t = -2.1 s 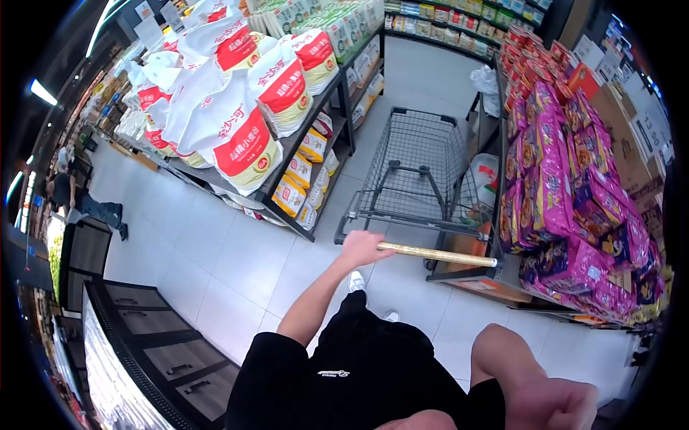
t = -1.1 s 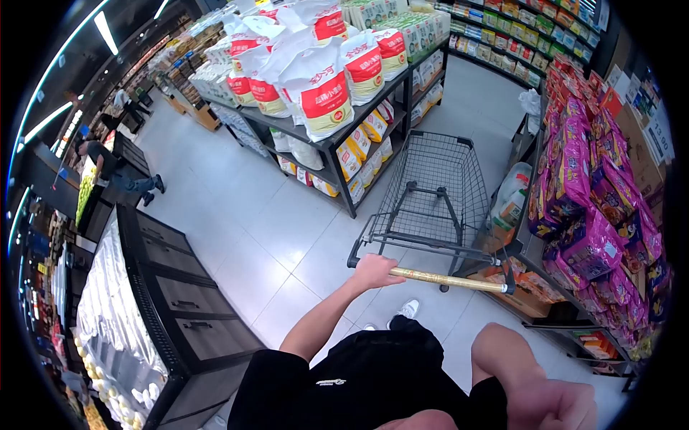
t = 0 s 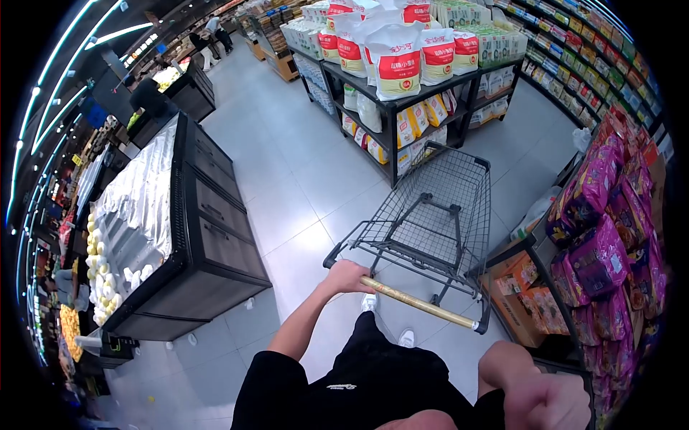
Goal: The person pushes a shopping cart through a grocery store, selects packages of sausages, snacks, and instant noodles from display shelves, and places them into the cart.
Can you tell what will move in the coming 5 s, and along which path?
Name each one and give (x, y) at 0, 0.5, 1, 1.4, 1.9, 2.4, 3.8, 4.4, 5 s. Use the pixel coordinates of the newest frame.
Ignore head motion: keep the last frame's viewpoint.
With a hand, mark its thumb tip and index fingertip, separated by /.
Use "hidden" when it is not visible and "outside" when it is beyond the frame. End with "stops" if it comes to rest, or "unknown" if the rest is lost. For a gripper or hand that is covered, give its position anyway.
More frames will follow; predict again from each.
wire shopping cart with gold handle: (426, 228) (432, 268) (412, 322) (390, 345) (390, 329) (404, 316) outside outside outside
left hand: (373, 294)/(360, 281) (380, 346)/(364, 336) (407, 394)/(388, 389) (415, 403)/(395, 402) (394, 386)/(389, 385) (401, 385)/(395, 387) outside outside outside
right hand: outside (451, 355)/(454, 348) (472, 356)/(477, 356) (470, 346)/(475, 342) (456, 325)/(462, 320) (460, 326)/(463, 323) outside/(503, 424) outside outside

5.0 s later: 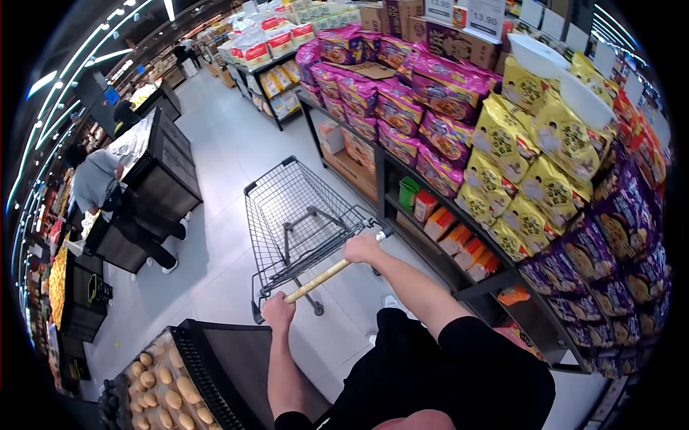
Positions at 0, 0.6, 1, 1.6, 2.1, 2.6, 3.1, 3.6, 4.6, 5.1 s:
wire shopping cart with gold handle: (303, 230) (354, 283) (373, 332) (395, 403) outside outside outside outside outside outside
left hand: (288, 298)/(285, 300) (326, 358)/(322, 360) (372, 394)/(367, 395) outside outside outside outside outside outside outside
right hand: (348, 251)/(354, 253) (396, 316)/(399, 315) (435, 342)/(439, 337) (467, 380)/(471, 373) (485, 412)/(488, 406) (504, 429)/(506, 423) outside outside outside outside

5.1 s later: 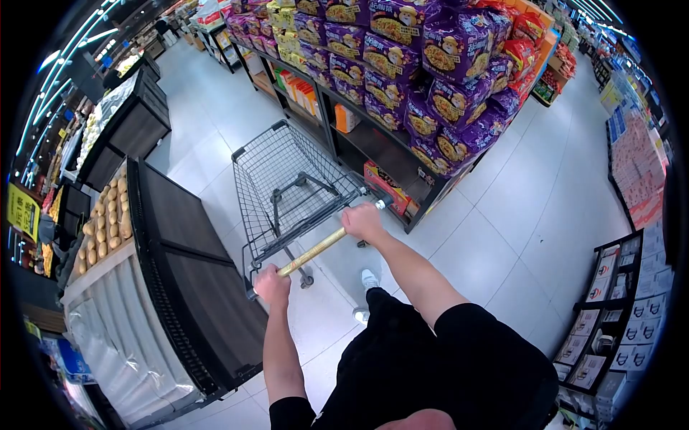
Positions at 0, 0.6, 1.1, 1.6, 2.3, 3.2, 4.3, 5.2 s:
wire shopping cart with gold handle: (295, 198) (321, 206) (337, 225) (344, 233) (373, 262) (345, 326) (397, 375) (495, 347)
left hand: (279, 273)/(277, 274) (321, 295)/(312, 296) (351, 322)/(339, 323) (359, 326)/(348, 328) (388, 342)/(377, 342) (386, 390)/(380, 391) (314, 426)/(312, 429) (438, 358)/(440, 357)
right hand: (344, 215)/(351, 220) (386, 238)/(391, 241) (414, 264)/(419, 268) (421, 268)/(426, 272) (436, 272)/(440, 274) (430, 318)/(434, 319) outside (486, 398)/(490, 396)

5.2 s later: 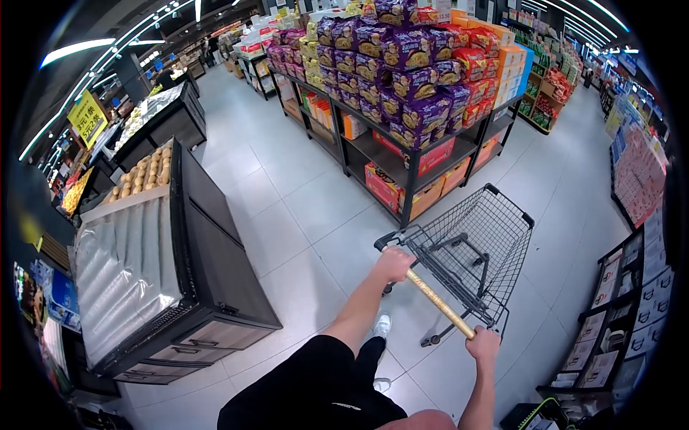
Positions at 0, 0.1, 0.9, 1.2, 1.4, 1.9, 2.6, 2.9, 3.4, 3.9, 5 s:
wire shopping cart with gold handle: (463, 261) (473, 253) (545, 200) (562, 187) (566, 182) (571, 168) (574, 143) (577, 136) (583, 128) (583, 127) (583, 112)
left hand: (405, 271)/(405, 266) (420, 262)/(422, 258) (501, 205)/(503, 202) (520, 188)/(522, 184) (525, 182)/(527, 179) (532, 162)/(529, 160) (549, 140)/(547, 139) (555, 132)/(554, 132) (563, 123)/(563, 123) (567, 118)/(566, 117) (570, 110)/(570, 109)
right hand: (469, 339)/(473, 338) (484, 329)/(488, 328) (548, 265)/(551, 263) (562, 241)/(565, 240) (567, 231)/(570, 231) (577, 211)/(576, 213) (588, 178)/(588, 180) (590, 168)/(591, 170) (594, 153)/(594, 154) (595, 144)/(595, 146) (595, 132)/(595, 133)

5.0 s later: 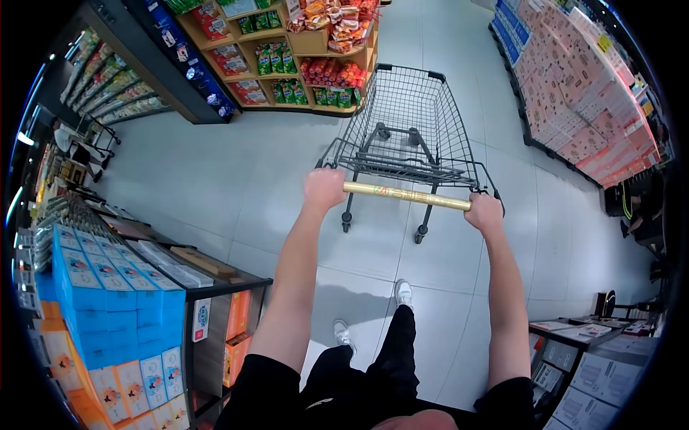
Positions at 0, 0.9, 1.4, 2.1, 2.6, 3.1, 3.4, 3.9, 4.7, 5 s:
wire shopping cart with gold handle: (405, 140) (341, 151) (261, 163) (185, 176) (168, 173) (145, 177) (136, 173) (126, 164) (113, 153) (110, 159)
left hand: (339, 185)/(336, 183) (391, 242)/(384, 244) (358, 215)/(350, 218) (227, 225)/(224, 228) (199, 216)/(197, 219) (164, 213)/(161, 214) (150, 210)/(148, 210) (138, 195)/(135, 195) (124, 184)/(122, 184) (118, 188)/(116, 188)
right hand: (473, 206)/(475, 204) (460, 147)/(460, 145) (373, 104)/(371, 102) (249, 122)/(246, 119) (215, 120)/(213, 118) (186, 125)/(184, 123) (177, 126)/(176, 125) (166, 121)/(165, 119) (145, 120)/(144, 119) (142, 128)/(142, 126)

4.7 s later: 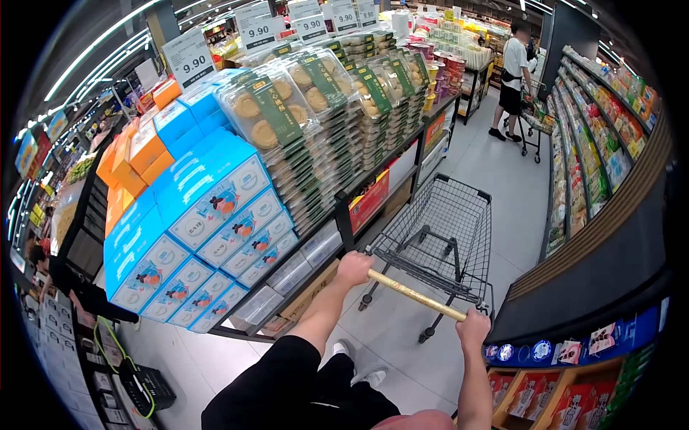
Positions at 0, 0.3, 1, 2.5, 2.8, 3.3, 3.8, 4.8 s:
wire shopping cart with gold handle: (434, 244) (433, 228) (420, 213) (391, 301) (375, 319) (370, 296) (366, 280) (364, 277)
left hand: (366, 273)/(366, 269) (369, 253)/(370, 249) (372, 231)/(372, 226) (353, 333)/(348, 320) (342, 358)/(341, 345) (328, 357)/(330, 350) (269, 324)/(268, 320) (253, 324)/(248, 320)
right hand: (465, 320)/(468, 319) (461, 305)/(467, 303) (454, 291)/(456, 294) (398, 340)/(395, 330) (375, 360)/(375, 353) (373, 367)/(374, 361) (370, 365)/(372, 356) (366, 363)/(374, 356)

